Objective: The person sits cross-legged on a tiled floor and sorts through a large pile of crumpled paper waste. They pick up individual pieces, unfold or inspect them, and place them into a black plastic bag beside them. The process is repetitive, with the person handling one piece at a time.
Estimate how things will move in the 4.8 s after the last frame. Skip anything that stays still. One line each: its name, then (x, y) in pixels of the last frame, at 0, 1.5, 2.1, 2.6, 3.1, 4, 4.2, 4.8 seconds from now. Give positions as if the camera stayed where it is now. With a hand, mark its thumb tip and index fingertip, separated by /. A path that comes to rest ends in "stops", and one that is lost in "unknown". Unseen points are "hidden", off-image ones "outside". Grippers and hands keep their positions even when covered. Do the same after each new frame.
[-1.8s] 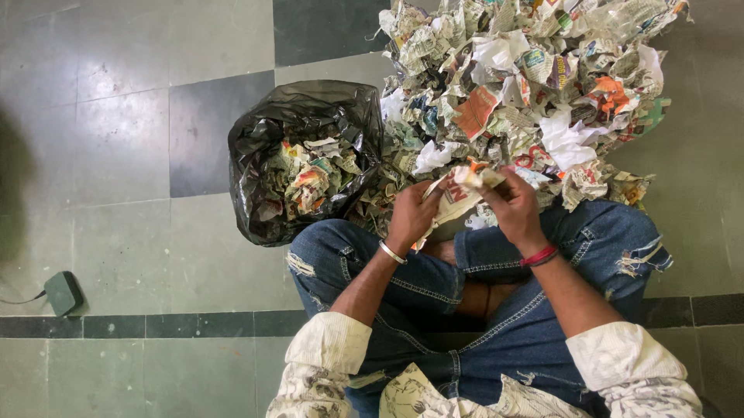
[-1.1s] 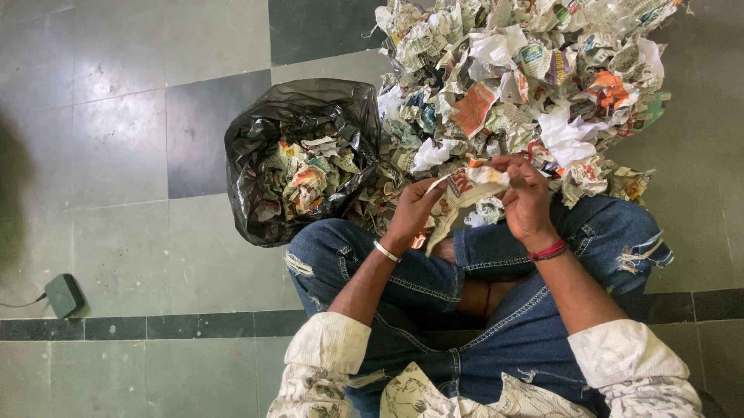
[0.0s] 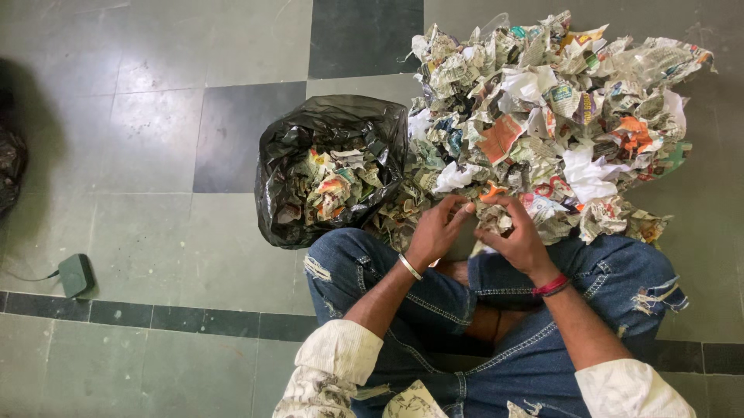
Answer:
newspaper scrap with red and yellow print: (493, 216) (500, 227) (490, 224) (398, 179) (297, 187) stops
newspaper scrap with text and small photos: (542, 209) (542, 209) (542, 209) (542, 209) (542, 209) (513, 217) (507, 217) (493, 211)
left hand: (472, 208)/(463, 203) (487, 253)/(479, 205) (488, 246)/(483, 199) (400, 185)/(407, 168) (306, 206)/(307, 207) (347, 184)/(327, 165) (435, 193)/(429, 172) (482, 241)/(484, 191)
right hand: (477, 234)/(487, 204) (505, 213)/(488, 219) (507, 220)/(496, 180) (499, 231)/(479, 190) (484, 237)/(456, 218) (524, 202)/(528, 198) (510, 205)/(518, 205) (582, 204)/(530, 190)

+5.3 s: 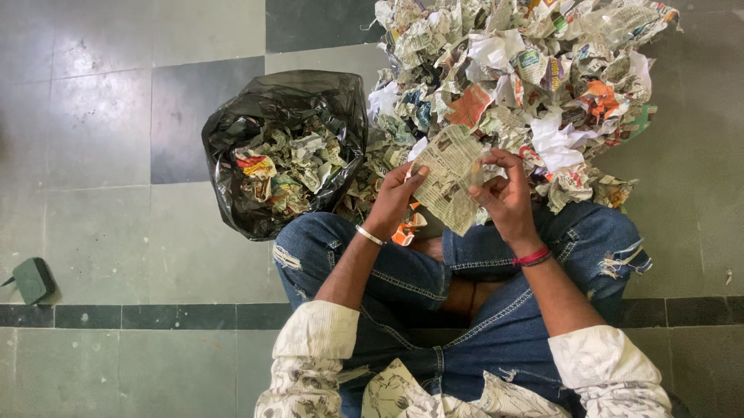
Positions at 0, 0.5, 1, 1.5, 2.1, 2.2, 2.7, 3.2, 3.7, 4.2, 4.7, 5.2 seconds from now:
newspaper scrap with text and small photos: (451, 178) (469, 170) (466, 174) (467, 173) (466, 173) (466, 174) (464, 177) (461, 180) (464, 178) (465, 179) (466, 180) (461, 182)
left hand: (424, 171)/(435, 172) (427, 172)/(431, 170) (416, 165)/(424, 178) (425, 176)/(428, 168) (422, 175)/(426, 165) (422, 173)/(423, 164) (421, 176)/(420, 163) (418, 173)/(415, 161) (418, 173)/(413, 160) (418, 173)/(415, 162) (423, 170)/(419, 183) (413, 164)/(412, 179)
right hand: (475, 187)/(492, 152) (495, 177)/(493, 165) (503, 171)/(496, 161) (502, 170)/(497, 156) (496, 177)/(500, 153) (497, 175)/(498, 155) (514, 166)/(510, 181) (500, 170)/(497, 157) (510, 165)/(503, 173) (518, 163)/(514, 184) stops

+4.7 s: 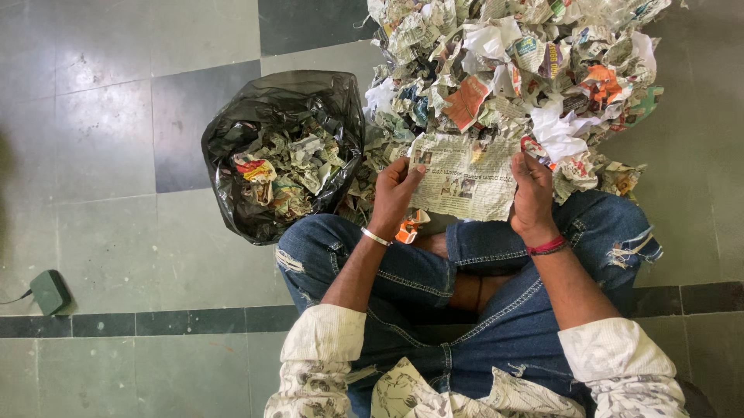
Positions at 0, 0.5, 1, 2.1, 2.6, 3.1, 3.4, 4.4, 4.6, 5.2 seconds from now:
newspaper scrap with text and small photos: (463, 176) (457, 179) (456, 179) (455, 181) (460, 178) (479, 184) (482, 181) (493, 189) (507, 192) (465, 195)
left hand: (421, 167)/(418, 180) (410, 161)/(411, 177) (408, 159)/(403, 178) (406, 157)/(408, 173) (419, 168)/(423, 169) (466, 210)/(471, 184) (467, 211)/(470, 182) (423, 165)/(426, 164) (429, 165)/(430, 161) (454, 183)/(467, 180)
right hand: (517, 156)/(513, 175) (522, 156)/(515, 175) (535, 154)/(504, 159) (537, 154)/(506, 153) (512, 165)/(481, 155) (507, 170)/(465, 165) (472, 188)/(466, 172) (488, 178)/(491, 165) (496, 177)/(488, 173) (470, 192)/(461, 176)

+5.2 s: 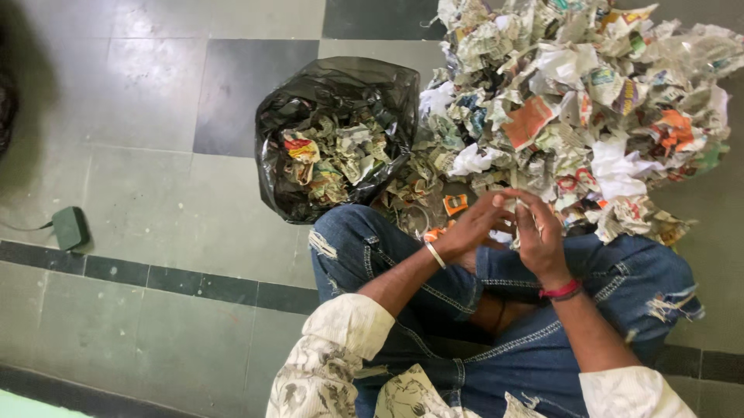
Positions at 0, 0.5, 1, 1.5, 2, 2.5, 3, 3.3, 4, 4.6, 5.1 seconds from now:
newspaper scrap with text and small photos: (511, 214) (491, 216) (363, 132) (360, 132) (359, 143) (359, 155) stops
orange newspaper scrap: (528, 122) (528, 122) (528, 122) (528, 122) (527, 132) (467, 161) (458, 165) (453, 161) (437, 160) (423, 142) (412, 145)
crumpled greyish newspaper scrap: hidden hidden hidden hidden hidden hidden (508, 124) (517, 138) (500, 198) (487, 199) (493, 201)
left hand: (498, 200)/(509, 200) (510, 219)/(510, 204) (375, 121)/(369, 139) (372, 142)/(351, 122) (378, 142)/(357, 125) (457, 184)/(462, 165) (443, 167)/(446, 161) (441, 167)/(445, 153) (429, 160)/(438, 151) (422, 158)/(433, 136) (412, 144)/(413, 140)
right hand: (518, 212)/(509, 194) (483, 227)/(494, 182) (483, 235)/(480, 207) (554, 191)/(547, 177) (491, 178)/(525, 141) (467, 215)/(474, 177) (479, 158)/(485, 124) (499, 173)/(510, 140) (506, 201)/(496, 192) (490, 205)/(476, 183) (480, 209)/(496, 216)

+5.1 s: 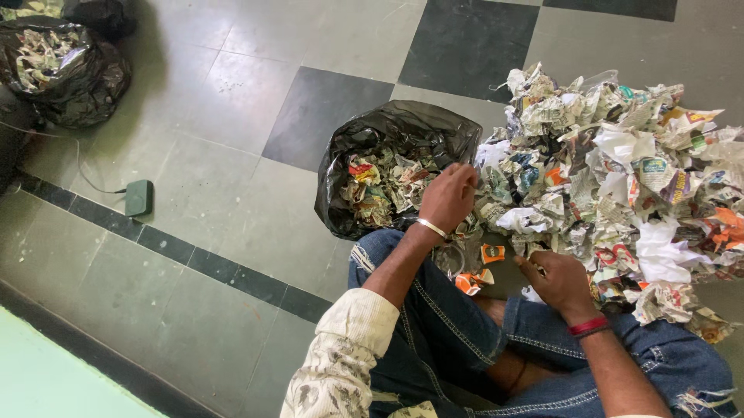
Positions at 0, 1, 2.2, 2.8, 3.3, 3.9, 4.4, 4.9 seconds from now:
orange newspaper scrap: (468, 186) (400, 157) (416, 176) (416, 176) hidden hidden hidden hidden
crumpled greyish newspaper scrap: (532, 257) (529, 255) (541, 233) (528, 238) (418, 152) (402, 141) (402, 146) (406, 147)
left hand: (468, 185)/(471, 181) (404, 155)/(409, 156) (510, 252)/(537, 206) (513, 243)/(504, 239) (412, 164)/(405, 167) (400, 162)/(390, 148) (403, 168)/(398, 168) (502, 237)/(521, 210)
right hand: (518, 260)/(533, 272) (528, 254)/(522, 232) (552, 256)/(566, 210) (545, 259)/(544, 215) (528, 257)/(511, 233) (514, 261)/(520, 246) (515, 259)/(520, 241) (523, 268)/(528, 243)

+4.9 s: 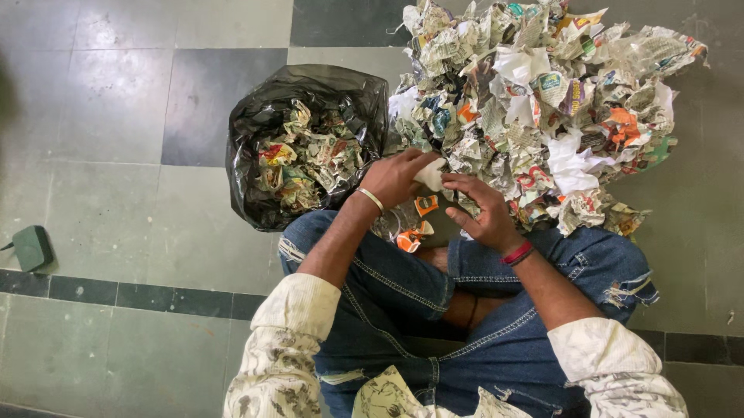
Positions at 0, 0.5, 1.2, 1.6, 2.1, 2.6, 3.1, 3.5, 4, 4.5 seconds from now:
crumpled white paper scrap: (430, 174) (411, 152) (394, 153) (322, 120) hidden hidden hidden (312, 151) stops
small crumpled newspaper scrap: hidden (458, 184) (473, 188) (456, 187) (455, 189) (459, 187) (458, 186) (458, 189) (473, 196) (468, 192)
left hand: (424, 187)/(435, 155) (414, 163)/(406, 151) (411, 151)/(394, 149) (320, 116)/(322, 113) (330, 134)/(292, 117) (353, 139)/(311, 115) (358, 130)/(331, 114) (455, 203)/(458, 159) (476, 228)/(479, 172) (452, 200)/(471, 158)
right hand: (447, 212)/(447, 187) (451, 192)/(457, 166) (459, 185)/(464, 175) (454, 191)/(450, 181) (453, 196)/(450, 184) (450, 198)/(464, 195) (465, 189)/(475, 211) (469, 183)/(459, 187) (493, 188)/(465, 167) (483, 187)/(456, 167)

